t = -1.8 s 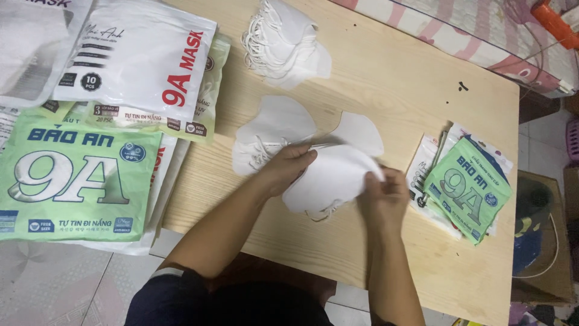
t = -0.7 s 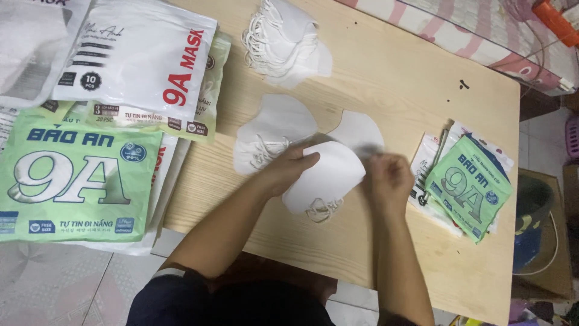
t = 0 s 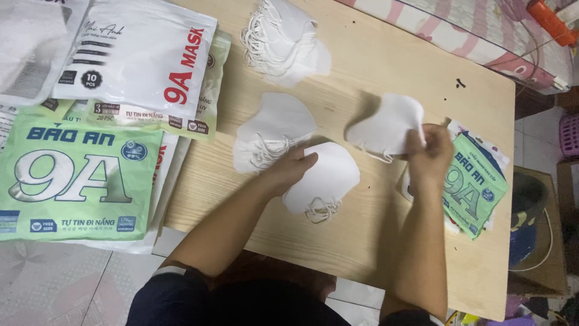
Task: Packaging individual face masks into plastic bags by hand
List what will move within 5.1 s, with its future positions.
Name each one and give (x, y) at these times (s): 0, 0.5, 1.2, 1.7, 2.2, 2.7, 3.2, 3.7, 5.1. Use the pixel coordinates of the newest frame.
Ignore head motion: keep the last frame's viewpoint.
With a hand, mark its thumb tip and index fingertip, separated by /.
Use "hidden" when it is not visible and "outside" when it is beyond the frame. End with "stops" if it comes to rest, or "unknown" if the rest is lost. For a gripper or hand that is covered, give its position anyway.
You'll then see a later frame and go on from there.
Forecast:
stack of white face masks: (322, 178) (327, 175) (317, 211) (316, 198) (293, 139) (300, 151) (291, 145) (306, 155) (297, 150)
pile of white face masks: (272, 131) (272, 131) (279, 132) (351, 124) (358, 140) (373, 141) stops
white folded face mask: (387, 126) (333, 172) hidden hidden hidden hidden hidden hidden hidden
white folded face mask: hidden hidden hidden hidden hidden (363, 134) (353, 136) (310, 151) hidden
left hand: (314, 150)/(319, 148) (323, 129)/(331, 136) (329, 184)/(330, 177) (321, 173)/(334, 157) (278, 120)/(278, 110) (290, 131)/(291, 119) (284, 122)/(287, 113) (296, 127)/(301, 118) (286, 134)/(295, 126)
right hand: (414, 130)/(421, 127) (353, 171)/(365, 157) (271, 164)/(250, 137) (349, 164)/(327, 141) (346, 128)/(371, 96) (361, 137)/(384, 121) (384, 125)/(391, 121) (328, 137)/(332, 134) (365, 126)/(409, 106)

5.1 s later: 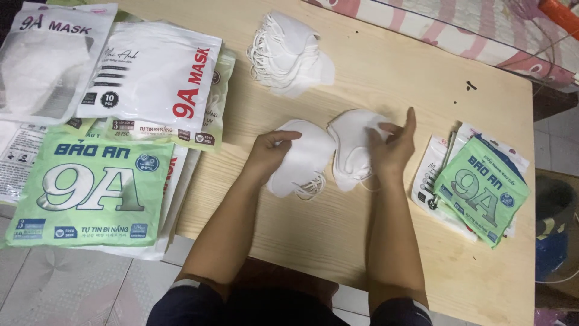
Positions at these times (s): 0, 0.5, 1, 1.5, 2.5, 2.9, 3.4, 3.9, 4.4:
stack of white face masks: (300, 158) (297, 165) (300, 151) (299, 152) (304, 156) (315, 157) (304, 157) (309, 147) (298, 140)
white folded face mask: (358, 145) (333, 134) (304, 148) hidden hidden hidden hidden hidden hidden
white folded face mask: hidden hidden (359, 145) (363, 142) (337, 149) (329, 152) (348, 151) (314, 144) hidden
left hand: (289, 142)/(298, 135) (289, 123)/(298, 131) (283, 128)/(289, 130) (284, 129)/(285, 126) (292, 129)/(307, 130) (298, 133)/(310, 137) (297, 133)/(309, 132) (281, 128)/(290, 128) (273, 115)/(283, 115)
right hand: (369, 132)/(412, 110) (350, 130)/(358, 124) (371, 127)/(377, 124) (368, 136)/(402, 110) (351, 146)/(358, 146) (349, 146)/(357, 141) (376, 142)/(381, 141) (372, 140)/(379, 137) (363, 154)/(371, 143)

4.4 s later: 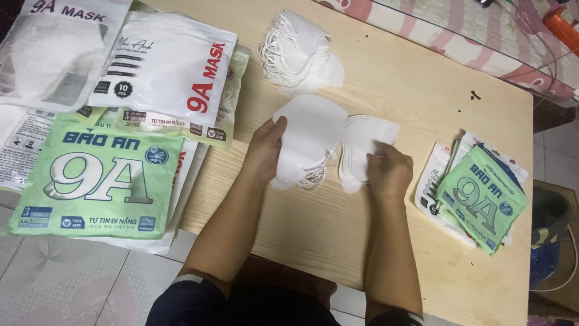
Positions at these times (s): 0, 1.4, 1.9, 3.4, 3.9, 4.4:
right hand: (369, 157)/(378, 147) (311, 172)/(310, 165) (347, 161)/(361, 146) (340, 167)/(354, 152) (348, 173)/(357, 153) (369, 161)/(375, 156)

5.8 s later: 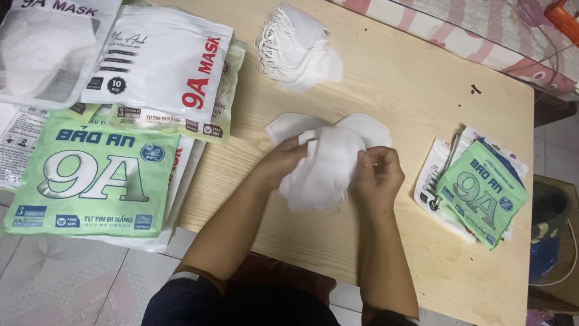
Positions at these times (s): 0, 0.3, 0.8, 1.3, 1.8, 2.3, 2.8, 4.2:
stack of white face masks: (321, 168) (318, 169) (319, 172) (321, 172) (322, 171) (317, 159) (310, 148) (304, 151)
white folded face mask: (331, 165) (345, 171) (324, 177) (328, 174) (330, 174) (322, 157) hidden hidden
left hand: (316, 139)/(325, 140) (314, 139)/(324, 138) (314, 138)/(324, 138) (314, 135)/(325, 137) (314, 135)/(326, 137) (315, 141)/(314, 132) (300, 133)/(284, 100) (293, 124)/(299, 128)
right hand: (363, 152)/(369, 155) (382, 155)/(388, 155) (342, 162)/(354, 151) (354, 160)/(363, 155) (360, 153)/(368, 157) (371, 144)/(370, 149) (361, 155)/(389, 136) (362, 155)/(391, 139)

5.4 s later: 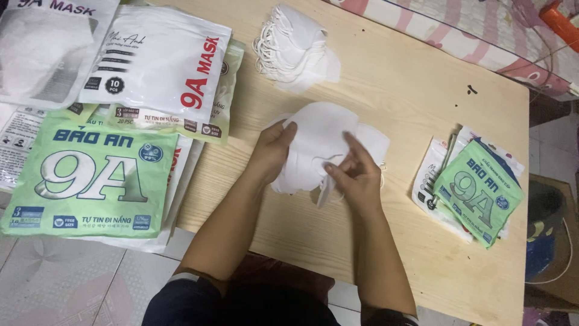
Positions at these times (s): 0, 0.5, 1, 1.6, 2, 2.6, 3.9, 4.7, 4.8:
stack of white face masks: (312, 148) (310, 145) (306, 152) (311, 148) (312, 150) (303, 153) (310, 153) (318, 170) (314, 176)
white folded face mask: hidden (357, 172) (361, 152) (312, 145) hidden hidden hidden hidden hidden
white folded face mask: hidden hidden hidden (363, 152) (363, 153) (341, 146) hidden hidden hidden
white folded face mask: hidden hidden hidden hidden hidden hidden (371, 143) (289, 110) (285, 110)
left hand: (290, 123)/(303, 124) (285, 113)/(297, 114) (292, 124)/(301, 121) (291, 122)/(299, 118) (291, 121)/(300, 118) (291, 121)/(301, 121) (304, 135)/(306, 135) (265, 115)/(275, 111) (255, 109)/(268, 103)
right hand: (325, 167)/(346, 134) (376, 150)/(381, 144) (378, 147)/(392, 138) (378, 151)/(389, 142) (372, 161)/(377, 156) (351, 150)/(359, 144) (377, 147)/(380, 143) (320, 145)/(326, 134) (299, 153)/(309, 134)

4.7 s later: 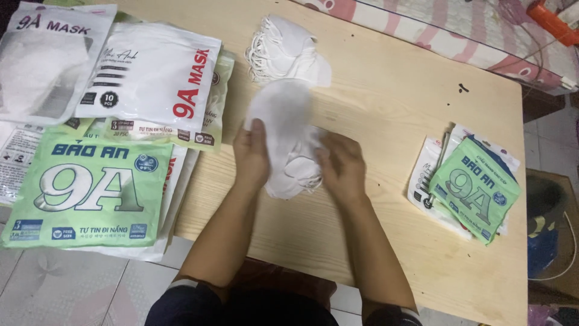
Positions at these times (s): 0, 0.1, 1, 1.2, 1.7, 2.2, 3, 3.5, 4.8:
stack of white face masks: (294, 170) (294, 177) (364, 156) (362, 154) (347, 147) stops
white folded face mask: (280, 116) (276, 116) (299, 153) (301, 154) (305, 155) (303, 150) (296, 163) (291, 161) (299, 155)
white folded face mask: hidden hidden hidden hidden (357, 158) (341, 171) (314, 163) (329, 160) (304, 153)
left hand: (256, 122)/(267, 118) (247, 116)/(259, 110) (287, 132)/(295, 131) (290, 133)/(297, 133) (289, 131)/(299, 128) (291, 136)/(301, 134) (295, 139)/(306, 143) (288, 134)/(298, 140) (283, 131)/(294, 129)
right hand: (312, 148)/(317, 138) (292, 157)/(300, 138) (367, 139)/(370, 125) (355, 147)/(366, 123) (370, 136)/(374, 133) (374, 157)/(380, 146) (333, 141)/(336, 139) (361, 142)/(363, 138) (359, 154)/(380, 128)

